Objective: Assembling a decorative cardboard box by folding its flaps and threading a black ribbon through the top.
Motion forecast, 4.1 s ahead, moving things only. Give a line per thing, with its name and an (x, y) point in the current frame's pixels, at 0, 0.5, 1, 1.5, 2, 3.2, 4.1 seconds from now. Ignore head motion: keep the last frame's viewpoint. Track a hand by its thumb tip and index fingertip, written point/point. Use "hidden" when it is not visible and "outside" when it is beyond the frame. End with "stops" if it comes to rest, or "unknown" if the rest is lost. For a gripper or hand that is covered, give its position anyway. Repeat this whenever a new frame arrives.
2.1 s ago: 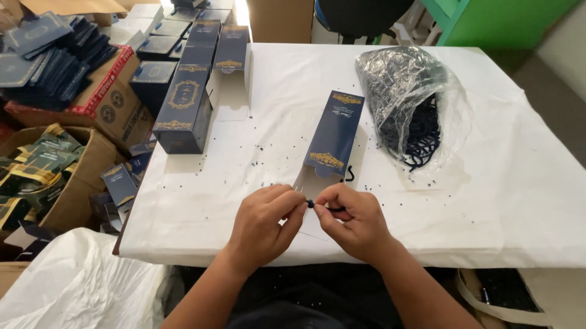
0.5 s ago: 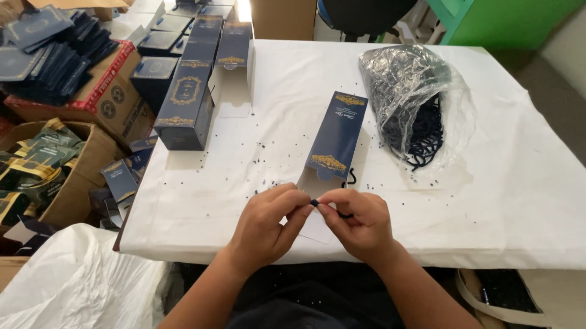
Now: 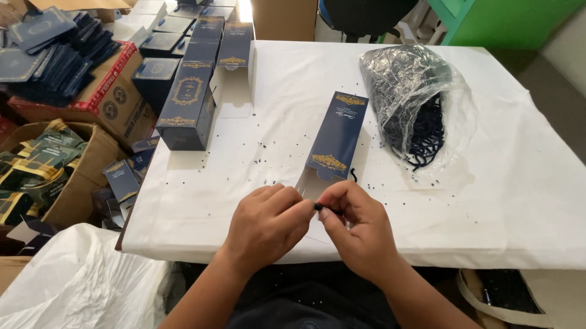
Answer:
black ribbon cord: (330, 209) (317, 205) (321, 204) (330, 212) (328, 207) (330, 214) (317, 212)
left hand: (305, 204)/(303, 214) (308, 207)/(303, 215) (317, 215)/(310, 204) (303, 206)/(298, 217) (307, 208)/(298, 225) (310, 216)/(295, 239) (314, 212)/(316, 204)
right hand: (323, 210)/(322, 208) (320, 208)/(324, 211) (327, 206)/(326, 206) (321, 210)/(320, 212) (322, 206)/(321, 208) (323, 215)/(325, 220) (322, 207)/(323, 214)

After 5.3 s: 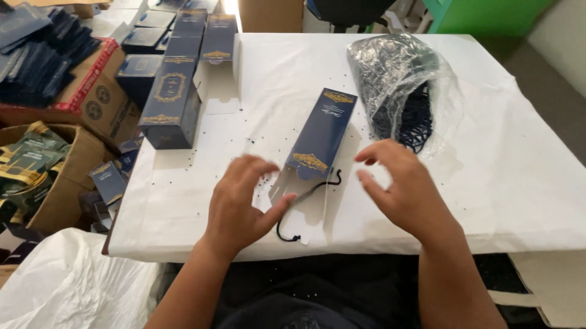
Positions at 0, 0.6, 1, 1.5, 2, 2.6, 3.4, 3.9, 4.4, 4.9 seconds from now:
navy and gold cardboard box: (320, 137) (305, 139) (304, 126) (328, 150) (314, 150) (305, 115) (298, 117) (300, 114) (303, 107) (291, 123)
black ribbon cord: (304, 196) (348, 163) (342, 183) (334, 198) (317, 189) (331, 183) (315, 186) (315, 196) (315, 203) (305, 196)
left hand: (294, 193)/(279, 171) (253, 171)/(253, 164) (268, 174)/(280, 156) (303, 206)/(277, 218) (278, 166)/(291, 175) (291, 183)/(280, 167) (306, 204)/(286, 181) (303, 202)/(291, 189) (307, 204)/(293, 190) (306, 209)/(309, 202)
right hand: (358, 171)/(357, 160) (385, 154)/(386, 153) (374, 168)/(371, 169) (323, 174)/(326, 183) (314, 178)/(316, 189) (345, 171)/(331, 171) (316, 187)/(318, 184) (312, 189)/(311, 185) stops

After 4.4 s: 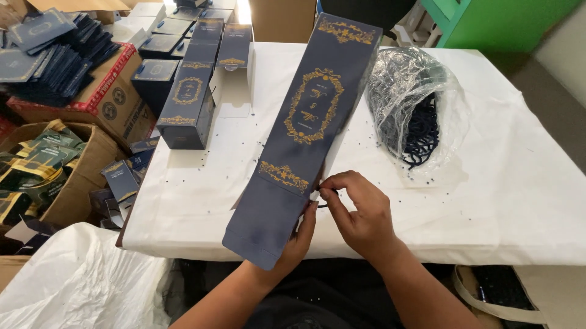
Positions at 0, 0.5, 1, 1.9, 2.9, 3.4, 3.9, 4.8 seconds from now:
navy and gold cardboard box: (316, 111) (302, 126) (297, 132) (302, 125) (303, 144) stops
black ribbon cord: (324, 203) (314, 196) (310, 204) (313, 205) (328, 208) (318, 209) stops
left hand: (315, 205)/(302, 191) (313, 211)/(317, 204) (302, 197)/(292, 181) (306, 203)/(301, 193) (311, 225)/(315, 207) (303, 219)/(307, 203) (275, 227)/(279, 215) (275, 229)/(279, 217)
right hand: (323, 187)/(321, 188) (322, 187)/(321, 186) (314, 187)/(311, 176) (316, 186)/(314, 183) (323, 177)/(323, 177) (313, 186)/(315, 187) stops

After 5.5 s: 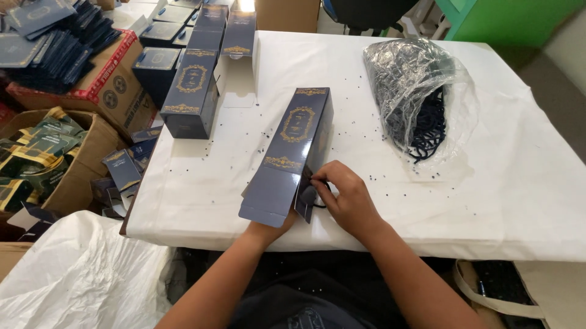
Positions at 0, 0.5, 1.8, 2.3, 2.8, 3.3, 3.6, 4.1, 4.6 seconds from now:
left hand: (273, 224)/(277, 212) (273, 221)/(276, 210) (274, 218)/(277, 207) (274, 215)/(278, 205) (274, 214)/(277, 204) stops

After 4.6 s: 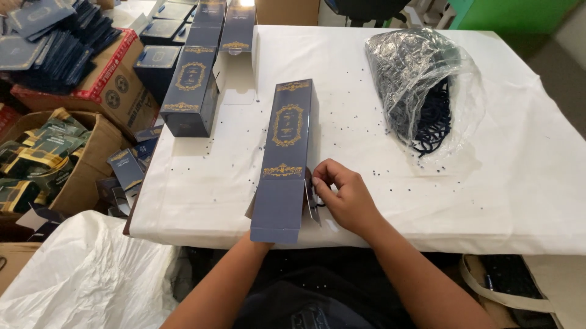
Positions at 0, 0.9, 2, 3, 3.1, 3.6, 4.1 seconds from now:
navy and gold cardboard box: (291, 133) (299, 128) (296, 133) (302, 125) (311, 121) (347, 131) (336, 146)
black ribbon cord: (320, 204) (309, 202) hidden (324, 161) (316, 164) (325, 175) hidden
left hand: (275, 208)/(277, 198) (276, 205)/(278, 195) (296, 179)/(294, 166) (302, 170)/(290, 169) (299, 185)/(292, 196) (325, 185)/(308, 150) (327, 196)/(323, 198)
right hand: (316, 179)/(315, 184) (316, 176)/(315, 181) (300, 192)/(295, 170) (326, 170)/(335, 172) (338, 158)/(344, 163) (354, 156)/(352, 156) (323, 187)/(309, 184)

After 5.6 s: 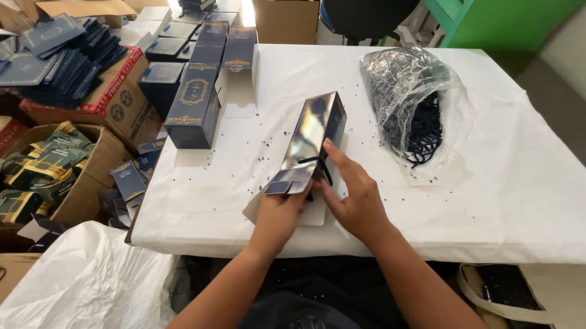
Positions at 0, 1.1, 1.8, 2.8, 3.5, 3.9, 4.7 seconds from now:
navy and gold cardboard box: (314, 139) (312, 144) (317, 145) (315, 142) (324, 141) (328, 139) (329, 138)
black ribbon cord: (322, 167) (310, 177) (312, 165) (326, 168) (316, 174) (316, 170) (322, 161)
left hand: (309, 178)/(318, 183) (300, 188)/(301, 174) (303, 183)/(306, 187) (312, 184)/(309, 190) (311, 184)/(304, 183) (310, 180)/(289, 172) (316, 183)/(320, 175)
right hand: (323, 181)/(323, 147) (302, 196)/(305, 195) (307, 199)/(312, 199) (319, 178)/(322, 178) (313, 183)/(316, 185) (312, 181)/(317, 182) (319, 183)/(322, 186)

